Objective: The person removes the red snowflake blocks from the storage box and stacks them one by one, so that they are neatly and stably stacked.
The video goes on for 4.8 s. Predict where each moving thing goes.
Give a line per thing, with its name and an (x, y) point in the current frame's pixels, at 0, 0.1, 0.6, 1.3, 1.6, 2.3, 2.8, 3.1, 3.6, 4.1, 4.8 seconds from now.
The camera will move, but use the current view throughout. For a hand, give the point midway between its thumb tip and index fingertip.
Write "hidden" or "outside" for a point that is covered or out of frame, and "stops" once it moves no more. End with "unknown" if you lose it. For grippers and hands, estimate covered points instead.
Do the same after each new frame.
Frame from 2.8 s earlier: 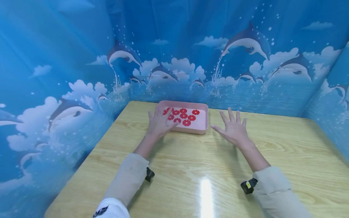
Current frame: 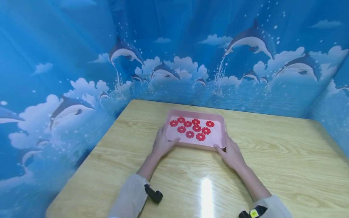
pink plastic tray: (195, 131) (195, 132) (199, 135) (203, 141) (204, 142) (206, 146) (207, 149) stops
red snowflake block: (210, 124) (210, 124) (210, 124) (210, 124) (210, 124) (210, 124) (210, 124) (210, 124) (210, 124) (210, 124) (227, 137)
left hand: (172, 130) (173, 131) (176, 135) (179, 140) (179, 142) (181, 146) (182, 149) (182, 151) (178, 146) (175, 134) (175, 135)
right hand: (220, 138) (221, 139) (227, 143) (232, 151) (233, 153) (235, 158) (237, 161) (238, 162) (239, 158) (229, 140) (226, 141)

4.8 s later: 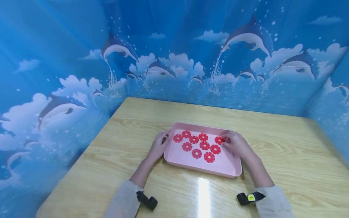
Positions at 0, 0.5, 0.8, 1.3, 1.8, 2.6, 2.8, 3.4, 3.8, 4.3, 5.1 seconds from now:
red snowflake block: (220, 140) (218, 141) (218, 142) (217, 143) (217, 143) (223, 140) (227, 139) (247, 141) (253, 147) (252, 152) (251, 152)
right hand: (222, 141) (221, 141) (220, 141) (220, 142) (220, 143) (226, 142) (230, 141) (251, 144) (258, 150) (255, 154) (254, 154)

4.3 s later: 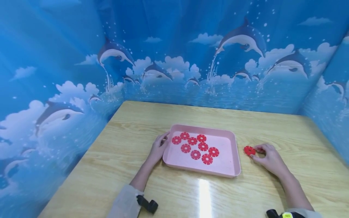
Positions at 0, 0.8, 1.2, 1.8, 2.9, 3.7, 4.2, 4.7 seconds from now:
red snowflake block: (214, 152) (214, 152) (214, 152) (214, 152) (213, 151) (214, 151) (221, 147) (238, 144)
right hand: (253, 153) (252, 153) (253, 149) (234, 140) (216, 153) (216, 153) (224, 149) (242, 147)

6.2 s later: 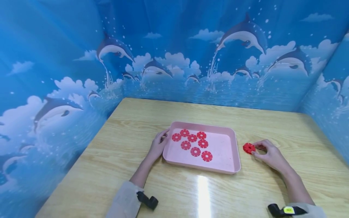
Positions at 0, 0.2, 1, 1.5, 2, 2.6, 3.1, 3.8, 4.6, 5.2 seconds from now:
right hand: (253, 149) (252, 149) (252, 149) (252, 149) (252, 149) (252, 149) (251, 149) (252, 144) (211, 152) (208, 157)

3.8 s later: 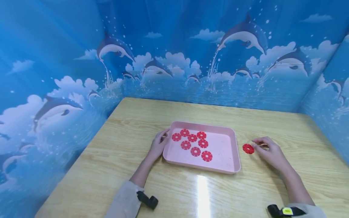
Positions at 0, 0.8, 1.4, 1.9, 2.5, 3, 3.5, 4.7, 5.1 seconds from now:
red snowflake block: (207, 156) (207, 156) (207, 156) (206, 156) (208, 156) (215, 149) (231, 146) (250, 146) (250, 147)
right hand: (252, 144) (211, 151) (208, 157) (209, 158) (211, 157) (219, 152) (235, 148) (254, 148) (254, 149)

